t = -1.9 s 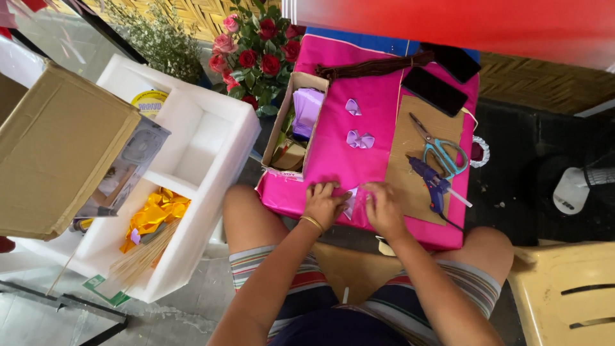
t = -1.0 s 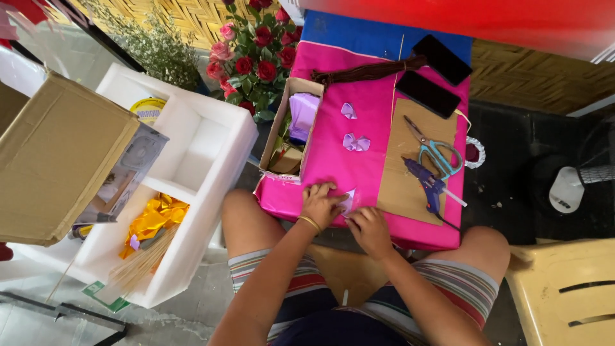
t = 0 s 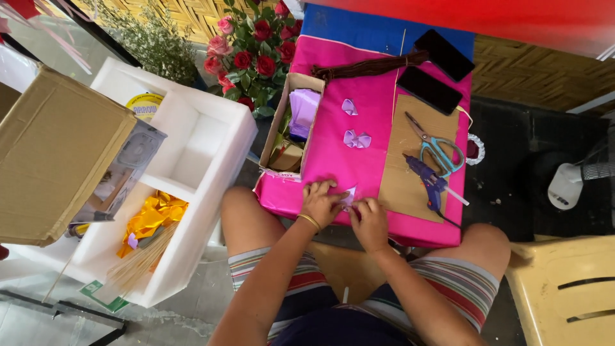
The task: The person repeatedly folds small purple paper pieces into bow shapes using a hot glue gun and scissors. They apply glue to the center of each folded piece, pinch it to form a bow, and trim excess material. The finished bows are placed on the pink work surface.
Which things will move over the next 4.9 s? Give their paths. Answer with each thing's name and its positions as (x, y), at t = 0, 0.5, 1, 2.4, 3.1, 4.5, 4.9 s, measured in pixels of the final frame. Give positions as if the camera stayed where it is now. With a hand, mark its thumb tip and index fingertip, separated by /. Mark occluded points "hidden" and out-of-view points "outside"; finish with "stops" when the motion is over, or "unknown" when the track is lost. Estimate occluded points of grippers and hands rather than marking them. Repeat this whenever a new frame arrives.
purple ribbon piece: (348, 199) (348, 198) (347, 199) (345, 200) (363, 236) (351, 204) (356, 147)
left hand: (343, 207)/(346, 197) (343, 208)/(347, 195) (344, 207)/(347, 194) (344, 196)/(343, 193) (357, 221)/(359, 221) (346, 195)/(343, 198) (347, 178)/(336, 166)
right hand: (350, 208)/(353, 204) (356, 206)/(357, 202) (354, 190)/(355, 186) (362, 207)/(357, 196) (363, 228)/(360, 227) (469, 245)/(470, 222) (481, 255)/(460, 241)

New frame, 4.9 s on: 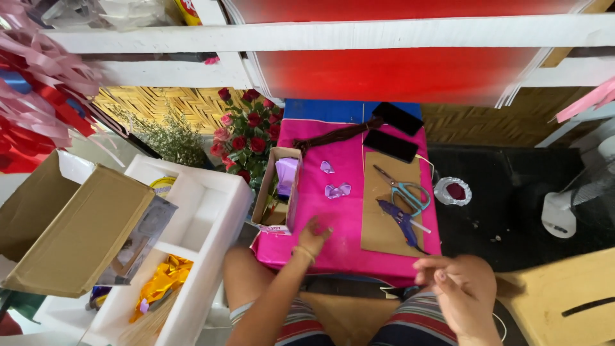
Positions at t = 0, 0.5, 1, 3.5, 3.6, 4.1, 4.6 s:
purple ribbon piece: hidden hidden hidden hidden (289, 174) (340, 239) (341, 241)
dark blue hot glue gun: (399, 218) (399, 218) (399, 218) (399, 218) (399, 218) (402, 214) (450, 175)
left hand: (333, 226)/(323, 217) (358, 293)/(360, 282) (356, 291)/(358, 289) (278, 172)/(274, 165) (284, 182)/(283, 178) (334, 251)/(341, 244) (342, 250)/(342, 228)
right hand: (438, 271)/(421, 263) (405, 279)/(366, 286) (402, 307)/(361, 287) (455, 294)/(471, 276) (449, 279)/(462, 258) (397, 225)/(409, 220) (440, 190)/(436, 186)

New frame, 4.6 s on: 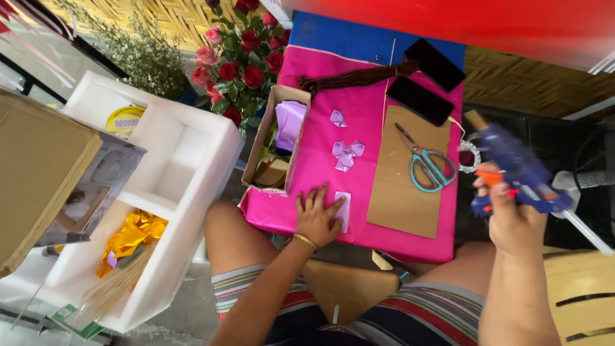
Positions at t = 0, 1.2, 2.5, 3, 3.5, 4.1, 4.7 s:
dark blue hot glue gun: (517, 168) (378, 213) (415, 184) stops
left hand: (341, 221)/(344, 196) (340, 224)/(344, 199) (340, 227)/(342, 222) (334, 226)/(340, 221) (334, 232)/(341, 221) (342, 223)/(340, 220) (340, 219)/(335, 215)
right hand: (492, 183)/(482, 173) (370, 221)/(383, 213) (407, 191)/(422, 186) (387, 242)/(390, 236) (350, 233)/(353, 231) (352, 232)/(356, 231) (349, 228)/(349, 222)

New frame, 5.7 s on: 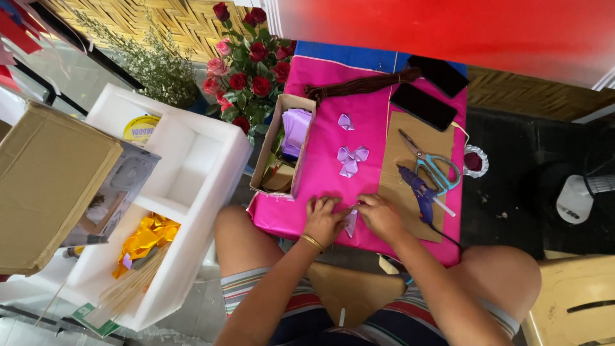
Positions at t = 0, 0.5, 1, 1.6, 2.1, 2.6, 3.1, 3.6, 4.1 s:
purple ribbon piece: (350, 220) (352, 219) (351, 216) (351, 215) (351, 215) (349, 217) (348, 217) (346, 215) (351, 207)
left hand: (346, 224)/(350, 212) (345, 224)/(349, 212) (346, 223)/(349, 211) (345, 223)/(349, 211) (347, 224)/(349, 211) (347, 224)/(346, 208) (346, 224)/(344, 209) (346, 223)/(343, 207) (350, 204)/(349, 203)
right hand: (362, 211)/(356, 210) (357, 238)/(356, 229) (352, 229)/(353, 227) (353, 226)/(356, 224) (362, 211)/(363, 203) (358, 217)/(357, 213) (357, 226)/(353, 220) (361, 225)/(353, 218) (449, 197)/(451, 188)

